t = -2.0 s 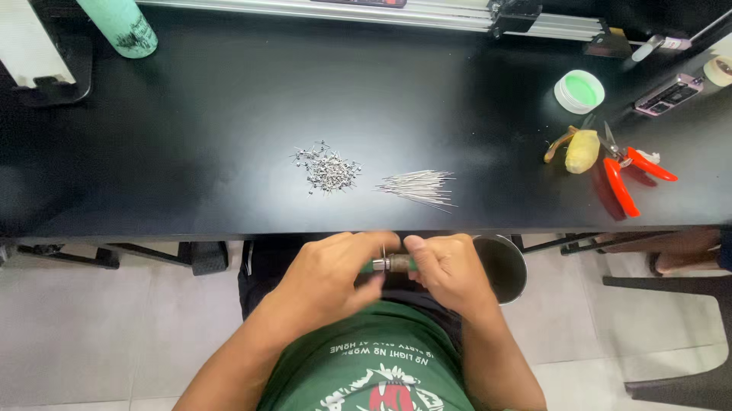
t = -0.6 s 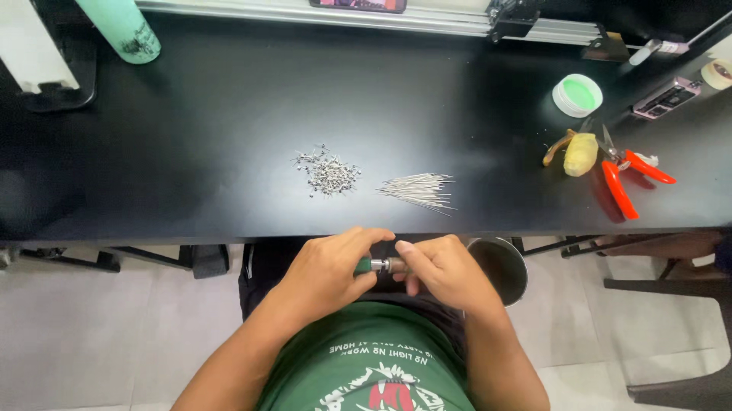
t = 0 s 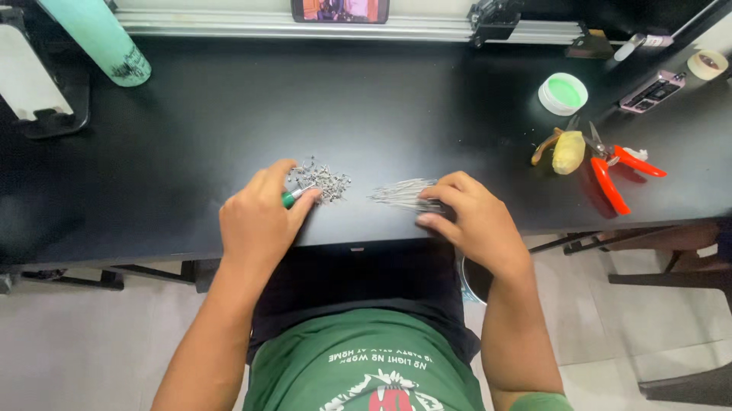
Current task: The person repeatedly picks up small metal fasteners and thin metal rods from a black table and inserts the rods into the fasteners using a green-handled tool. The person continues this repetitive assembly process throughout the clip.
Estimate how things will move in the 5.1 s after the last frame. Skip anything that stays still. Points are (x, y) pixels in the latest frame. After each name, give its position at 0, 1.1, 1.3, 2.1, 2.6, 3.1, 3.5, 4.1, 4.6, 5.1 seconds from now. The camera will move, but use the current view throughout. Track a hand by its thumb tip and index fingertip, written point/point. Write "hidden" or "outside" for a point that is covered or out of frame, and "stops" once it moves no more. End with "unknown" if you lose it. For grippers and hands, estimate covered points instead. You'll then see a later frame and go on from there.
green-handled tool with thin metal pin: (292, 198) (362, 279) (354, 265) (362, 277) (361, 274) (366, 274) (360, 278) (292, 204) (361, 271) (362, 279)
green-handled tool with metal socket head: (432, 205) (417, 247) (414, 256) (397, 274) (393, 271) (389, 271) (389, 277) hidden hidden hidden
thin metal rod: hidden (388, 254) (368, 241) (378, 260) (379, 270) (377, 274) (378, 277) hidden hidden hidden
left hand: (317, 193)/(294, 164) (376, 284)/(388, 263) (373, 272)/(374, 250) (380, 288)/(374, 259) (364, 277)/(384, 239) (363, 278)/(377, 266) (360, 282)/(380, 239) (319, 199)/(300, 178) (372, 273)/(382, 251) (376, 286)/(391, 264)
right hand: (421, 219)/(422, 197) (412, 241)/(393, 225) (412, 266)/(401, 245) (405, 249)/(415, 291) (399, 250)/(401, 281) (394, 250)/(408, 289) (390, 256)/(400, 294) (426, 204)/(422, 192) (416, 199)/(419, 206) (403, 243)/(395, 239)

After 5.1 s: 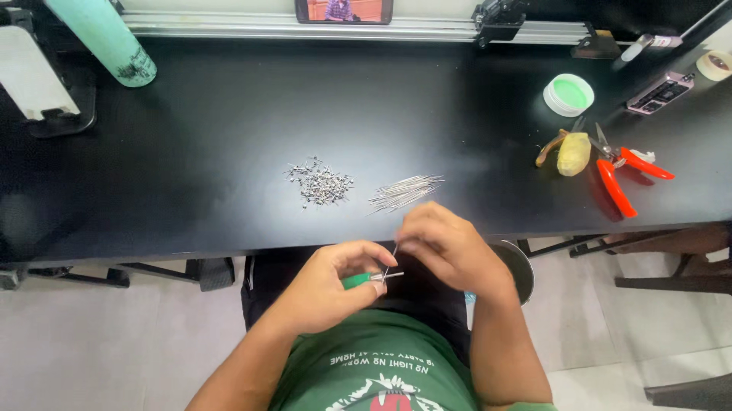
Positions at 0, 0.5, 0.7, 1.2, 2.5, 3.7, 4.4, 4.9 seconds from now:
green-handled tool with thin metal pin: (363, 279) (353, 267) (354, 273) (367, 277) (361, 273) (371, 279) (358, 267) (364, 271)
green-handled tool with metal socket head: hidden (406, 258) (390, 266) (397, 276) (390, 272) hidden (411, 258) (396, 269)
thin metal rod: (392, 256) (367, 240) (373, 257) (381, 276) (378, 271) hidden hidden hidden
thin metal rod: hidden hidden hidden hidden hidden (396, 264) (374, 245) (381, 254)
left hand: (377, 286)/(392, 264) (369, 274)/(370, 252) (369, 281)/(375, 257) (370, 280)/(386, 262) (364, 277)/(378, 234) (379, 283)/(394, 259) (374, 273)/(375, 252) (376, 279)/(371, 258)
right hand: (404, 242)/(396, 238) (403, 266)/(403, 256) (400, 275)/(399, 286) (400, 245)/(410, 288) (395, 264)/(383, 270) (407, 245)/(407, 250) (411, 266)/(404, 253) (402, 252)/(409, 277)

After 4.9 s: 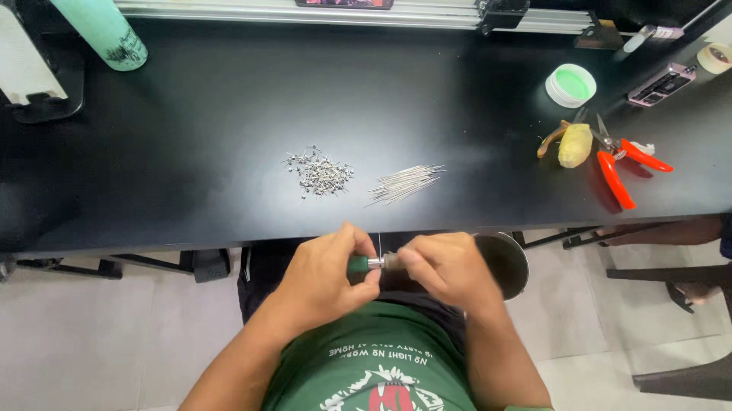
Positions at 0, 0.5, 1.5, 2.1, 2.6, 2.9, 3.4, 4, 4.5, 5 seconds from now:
green-handled tool with thin metal pin: (363, 264) (366, 266) (363, 267) (294, 196) (368, 266) (373, 275) (361, 262) stops
green-handled tool with metal socket head: (395, 261) (399, 265) (394, 267) hidden hidden hidden (417, 241) (397, 266) stops
thin metal rod: (380, 247) (381, 252) (381, 267) hidden hidden hidden hidden hidden hidden hidden
thin metal rod: hidden hidden hidden hidden hidden (396, 266) (377, 243) (384, 285) (379, 282) (383, 262)
left hand: (375, 272)/(369, 251) (369, 266)/(387, 233) (364, 271)/(382, 231) (323, 192)/(301, 165) (374, 266)/(388, 248) (389, 280)/(400, 256) (375, 272)/(381, 245) (376, 282)/(375, 256) (368, 269)/(386, 247) (370, 268)/(390, 232)
right hand: (402, 245)/(408, 270) (405, 242)/(424, 278) (395, 249)/(397, 284) (428, 195)/(423, 179) (412, 209)/(417, 214) (398, 256)/(405, 261) (416, 250)/(403, 230) (402, 271)/(400, 269) (400, 270)/(393, 259) (403, 244)/(416, 275)

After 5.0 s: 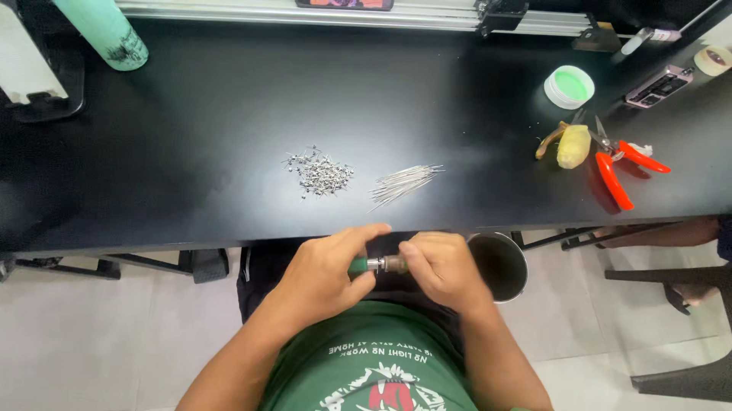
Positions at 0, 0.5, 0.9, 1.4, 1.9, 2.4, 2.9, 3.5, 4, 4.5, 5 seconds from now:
green-handled tool with thin metal pin: (363, 265) (363, 268) (345, 240) (292, 220) (351, 268) (362, 273) (353, 268) (353, 266) (367, 270) (363, 267) (358, 271)
green-handled tool with metal socket head: (396, 264) (393, 267) (447, 210) hidden hidden hidden (413, 228) (390, 257) (396, 267) stops
thin metal rod: hidden hidden hidden hidden hidden (388, 260) (377, 238) (372, 242) (379, 269) stops
left hand: (368, 268)/(389, 233) (367, 272)/(385, 231) (355, 254)/(358, 192) (318, 216)/(317, 189) (371, 267)/(379, 251) (371, 277)/(383, 258) (369, 273)/(377, 253) (372, 271)/(374, 248) (365, 275)/(376, 261) (363, 270)/(368, 263) (360, 275)/(376, 263)
right hand: (402, 244)/(414, 275) (399, 248)/(407, 284) (432, 223)/(431, 186) (418, 175)/(417, 178) (414, 180)/(418, 182) (392, 245)/(399, 249) (412, 238)/(394, 217) (405, 264)/(402, 273) (402, 239)/(418, 273) (395, 263)/(386, 253) (387, 273)/(382, 266)

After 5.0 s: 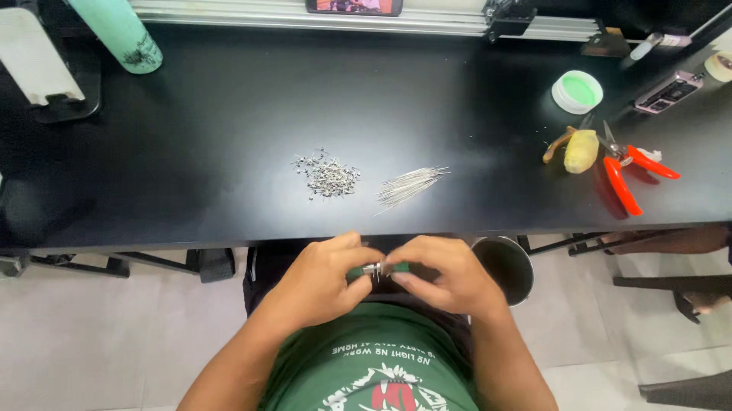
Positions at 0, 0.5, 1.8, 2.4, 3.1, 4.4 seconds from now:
green-handled tool with thin metal pin: (363, 271) (357, 258) (377, 273) (371, 274) (363, 264) (369, 266)
green-handled tool with metal socket head: (396, 267) (431, 236) hidden hidden (409, 258) (402, 263)
thin metal rod: (379, 273) (374, 253) hidden hidden hidden hidden
thin metal rod: hidden hidden (410, 251) (405, 255) (379, 244) (388, 261)
left hand: (364, 275)/(380, 263) (367, 271)/(373, 205) (393, 281)/(406, 254) (386, 281)/(403, 261) (378, 275)/(381, 247) (373, 270)/(393, 238)
right hand: (391, 273)/(386, 266) (428, 245)/(419, 222) (421, 229)/(424, 234) (412, 237)/(415, 241) (414, 263)/(413, 259) (406, 244)/(416, 274)

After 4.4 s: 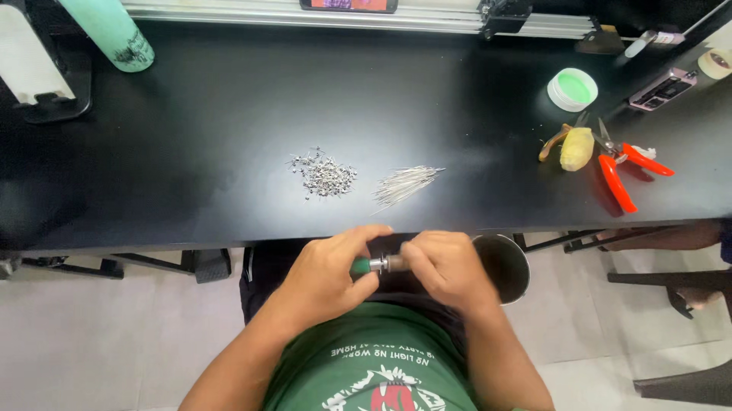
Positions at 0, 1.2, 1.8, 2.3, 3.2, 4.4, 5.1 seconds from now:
green-handled tool with thin metal pin: (365, 266) (291, 201) (351, 258) (365, 271) (353, 264) (365, 267) (362, 271)
thin metal rod: hidden hidden hidden (401, 253) (370, 236) (375, 274) (379, 269)
left hand: (368, 270)/(388, 238) (320, 193)/(301, 168) (374, 259)/(380, 244) (378, 279)/(394, 252) (369, 270)/(373, 245) (362, 269)/(370, 268) (363, 276)/(381, 231)
right hand: (401, 244)/(412, 274) (425, 191)/(426, 184) (422, 178)/(421, 183) (409, 230)/(412, 237) (413, 260)/(406, 260) (400, 261)/(392, 251) (398, 249)/(408, 287)

